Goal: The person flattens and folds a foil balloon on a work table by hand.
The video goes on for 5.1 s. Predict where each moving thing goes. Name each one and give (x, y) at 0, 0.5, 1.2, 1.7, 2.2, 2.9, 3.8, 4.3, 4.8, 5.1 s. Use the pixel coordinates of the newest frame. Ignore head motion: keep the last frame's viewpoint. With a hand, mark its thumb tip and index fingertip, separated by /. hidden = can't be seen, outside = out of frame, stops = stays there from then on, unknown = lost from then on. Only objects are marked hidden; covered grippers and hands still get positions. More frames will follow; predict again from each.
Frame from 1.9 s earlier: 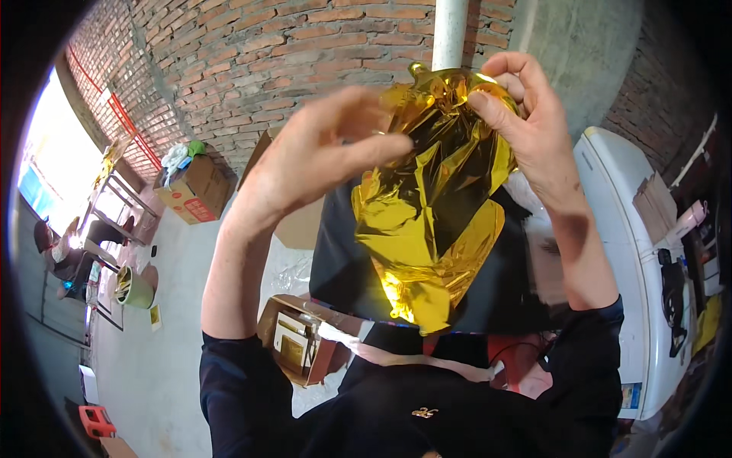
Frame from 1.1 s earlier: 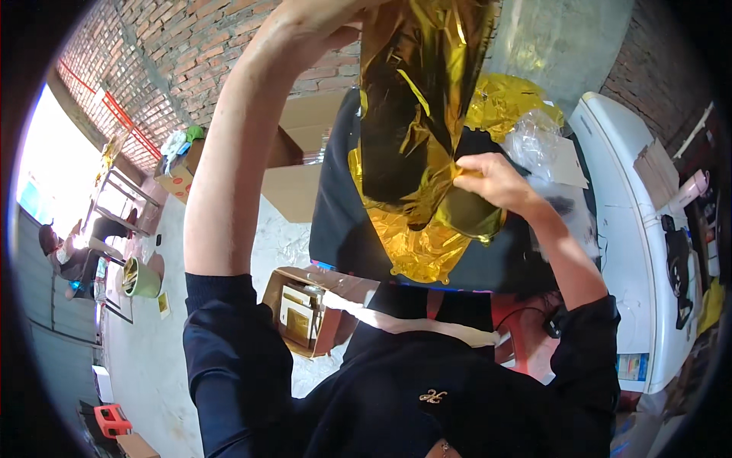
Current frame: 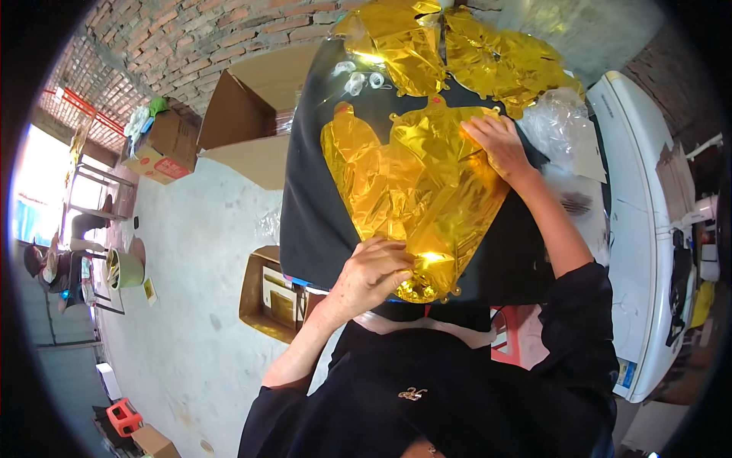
gold foil balloon: (444, 192) (440, 199) (433, 204) (434, 204) (431, 204) (432, 209) (434, 205) (433, 206) (441, 206) (436, 199)
left hand: (408, 275)/(410, 266) (408, 286)/(409, 273) (396, 205)/(402, 180) (405, 250)/(412, 210) (421, 291)/(425, 272) (391, 286)/(394, 277) (413, 295)/(412, 280) (397, 297)/(396, 289) (453, 229)/(449, 187) (460, 233)/(451, 187)

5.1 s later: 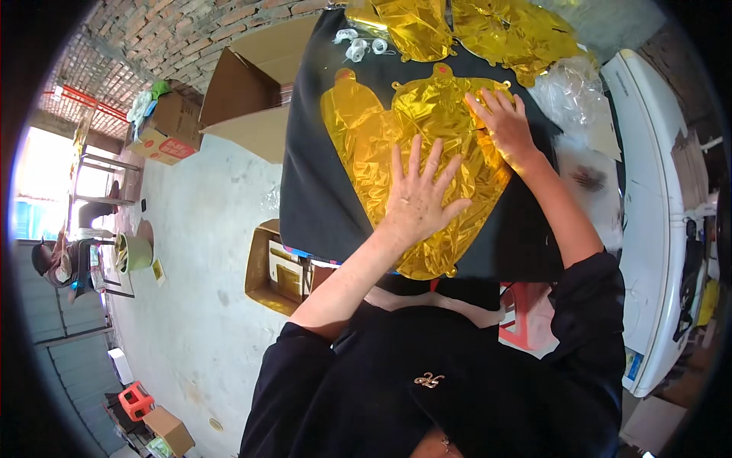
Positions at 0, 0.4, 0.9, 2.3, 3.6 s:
gold foil balloon: (510, 37) (510, 37) (510, 37) (510, 37) (521, 27)
left hand: (469, 202)/(459, 154) (469, 203)/(459, 156) (466, 200)/(454, 154) (454, 189)/(435, 141) (433, 173)/(428, 149)
right hand: (487, 120)/(468, 92) (492, 119)/(469, 94) (434, 133)/(419, 99) (494, 71)/(502, 65) (516, 74)/(514, 75)

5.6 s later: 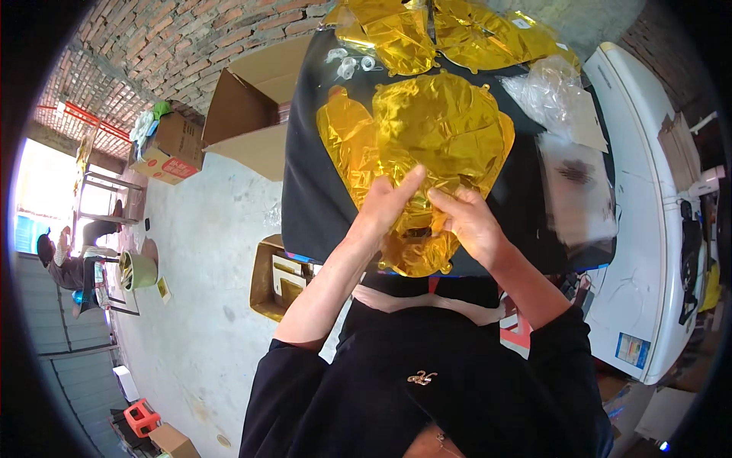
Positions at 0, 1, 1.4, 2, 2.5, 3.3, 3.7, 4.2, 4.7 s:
gold foil balloon: (437, 149) (416, 160) (418, 167) (420, 173) (420, 173) (427, 176) (436, 171) (434, 175) (429, 173)
left hand: (418, 169)/(424, 185) (399, 232)/(405, 217) (399, 226)/(397, 215) (405, 249)/(401, 239) (379, 237)/(364, 221) (444, 177)/(427, 139) (450, 176)/(434, 137) (440, 181)/(425, 145) (444, 179)/(429, 140)
right hand: (432, 193)/(421, 193) (472, 88)/(461, 77) (474, 94)/(466, 86) (467, 94)/(459, 90) (465, 93)/(458, 90) (467, 95)/(457, 93) (495, 82)/(496, 72) (401, 134)/(398, 108) (407, 124)/(400, 99)

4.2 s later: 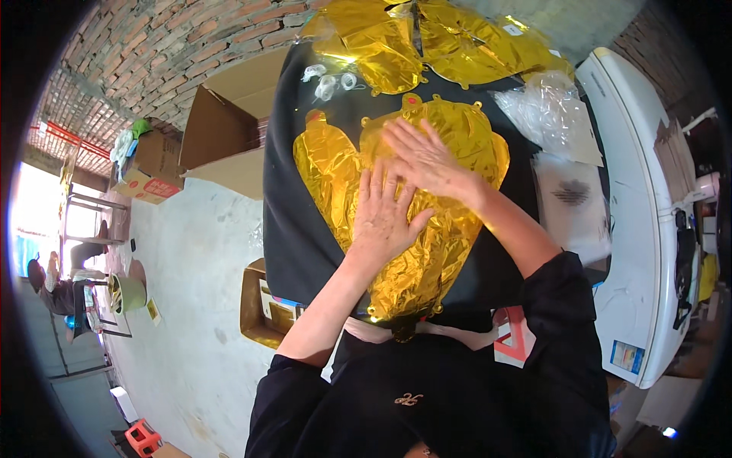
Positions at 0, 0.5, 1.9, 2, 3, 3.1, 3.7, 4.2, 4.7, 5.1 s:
gold foil balloon: (423, 206) (419, 205) (420, 208) (420, 209) (417, 207) (417, 209) (418, 210) (418, 209) (418, 208) (410, 214)
left hand: (430, 212)/(412, 172) (434, 211)/(417, 167) (431, 211)/(413, 167) (433, 212)/(415, 168) (416, 266)/(419, 220) (419, 225)/(418, 183) (430, 218)/(422, 176) stops
right hand: (387, 162)/(382, 131) (393, 150)/(384, 120) (389, 135)/(379, 106) (389, 135)/(379, 106) (390, 137)/(380, 108) (390, 137)/(380, 108) (400, 124)/(397, 91) (472, 114)/(491, 110) (470, 108)/(485, 108) (419, 99)/(425, 106)

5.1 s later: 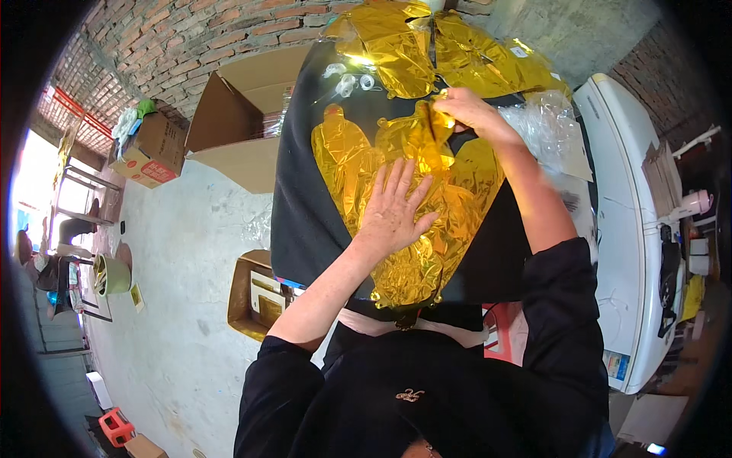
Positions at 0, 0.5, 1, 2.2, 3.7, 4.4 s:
left hand: (435, 213)/(428, 174) (434, 214)/(429, 174) (435, 212)/(429, 175) (437, 213)/(426, 168) (429, 139)/(433, 117) (429, 139)/(434, 116)
right hand: (431, 105)/(435, 112) (392, 110)/(400, 119) (447, 138)/(444, 135) (435, 164)/(432, 157) (438, 166)/(433, 159) (444, 171)/(442, 166)

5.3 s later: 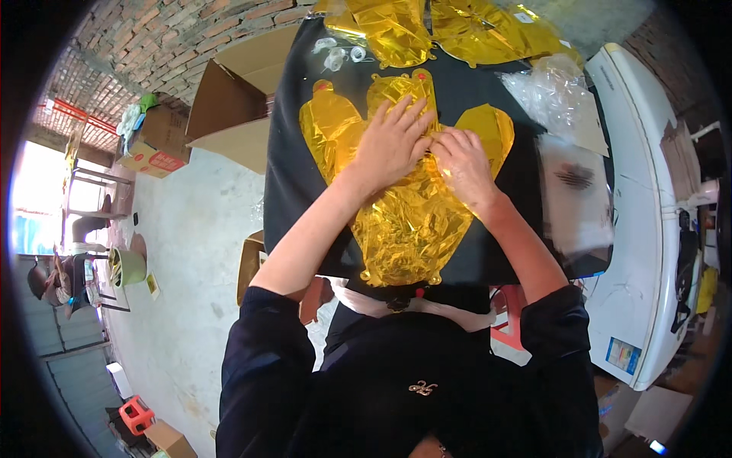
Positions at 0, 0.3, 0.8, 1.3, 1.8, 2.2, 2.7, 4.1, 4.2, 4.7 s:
left hand: (429, 142)/(432, 108) (425, 163)/(422, 128) (426, 160)/(424, 123) (428, 159)/(430, 125) (430, 158)/(429, 124) (433, 159)/(431, 125) (434, 158)/(433, 124) (433, 158)/(429, 126) stops
right hand: (441, 158)/(432, 142) (441, 154)/(432, 137) (491, 166)/(488, 151) (479, 180)/(490, 165) (480, 150)/(485, 143) (435, 92)/(447, 98) (426, 97)/(441, 104) (426, 102)/(441, 100) (428, 102)/(442, 100) (448, 147)/(444, 141)

